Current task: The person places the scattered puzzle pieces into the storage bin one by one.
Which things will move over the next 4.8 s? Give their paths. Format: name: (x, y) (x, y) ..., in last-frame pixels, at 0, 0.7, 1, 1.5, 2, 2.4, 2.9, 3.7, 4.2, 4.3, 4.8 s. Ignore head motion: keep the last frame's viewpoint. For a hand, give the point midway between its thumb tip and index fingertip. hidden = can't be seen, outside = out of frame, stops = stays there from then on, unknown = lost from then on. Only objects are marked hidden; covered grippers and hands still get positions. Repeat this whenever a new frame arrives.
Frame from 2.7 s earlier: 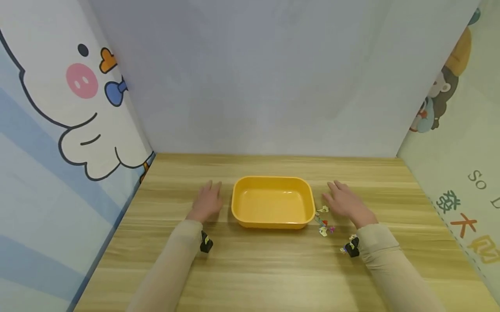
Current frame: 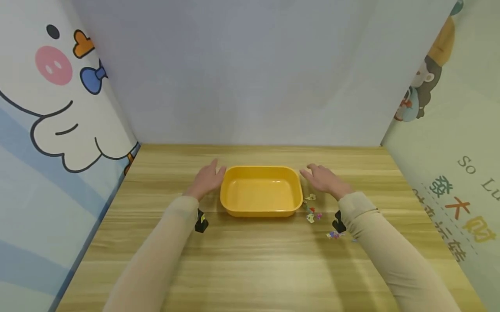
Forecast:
small pink-purple puzzle piece: (319, 216) (319, 216) (319, 216) (319, 216) hidden hidden hidden (320, 212) (319, 213) (320, 209) (310, 193)
left hand: (219, 162) (217, 174) (217, 177) (217, 183) (219, 188) stops
right hand: (299, 168) (308, 187) (307, 192) (310, 196) (311, 208) (310, 210) (310, 211) (313, 209) (314, 205) (313, 202) (305, 189)

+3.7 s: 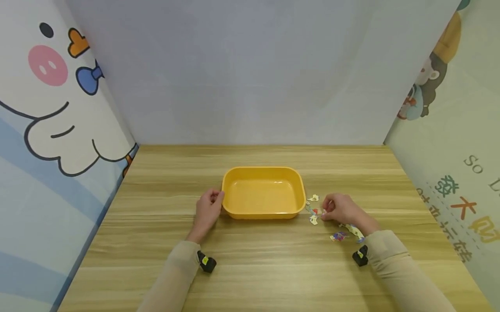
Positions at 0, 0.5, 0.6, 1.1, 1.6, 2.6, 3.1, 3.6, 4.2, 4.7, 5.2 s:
small pink-purple puzzle piece: (323, 213) (322, 215) (323, 211) (313, 195) (298, 182) (260, 181) (248, 182) (242, 186) (238, 190) stops
right hand: (315, 210) (317, 206) (316, 203) (307, 190) (294, 181) (257, 179) (246, 180) (240, 185) stops

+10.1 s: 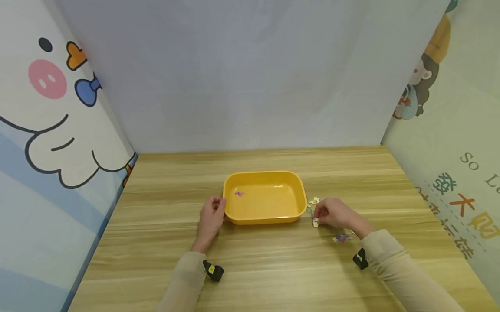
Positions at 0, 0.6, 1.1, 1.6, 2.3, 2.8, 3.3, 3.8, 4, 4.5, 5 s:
white cartoon puzzle piece: (316, 222) (318, 216) (316, 204) (309, 194) (297, 188) (288, 184) (276, 183) (262, 186) (260, 188) (255, 191) (251, 192)
right hand: (310, 217) (312, 211) (312, 199) (305, 191) (293, 186) (284, 182) (273, 181) (261, 183) (259, 186) (254, 188) (249, 189)

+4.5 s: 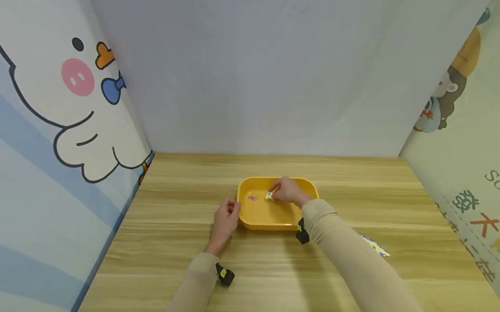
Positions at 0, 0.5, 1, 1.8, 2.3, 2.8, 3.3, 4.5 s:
right hand: (267, 193) (262, 193) (262, 194) (261, 194) (265, 191) (272, 187) (289, 176) (316, 186)

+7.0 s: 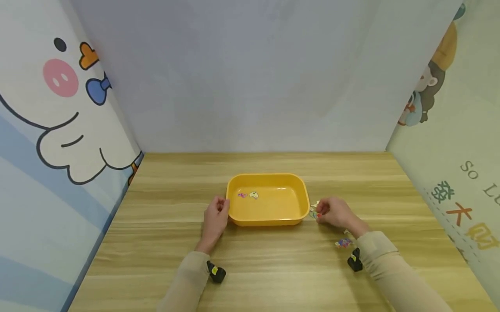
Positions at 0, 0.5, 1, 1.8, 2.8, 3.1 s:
teal and red puzzle piece: (316, 214) (315, 212) (317, 203) (311, 190) (286, 186) (280, 187)
right hand: (311, 213) (311, 209) (311, 198) (303, 184) (281, 182) (275, 183)

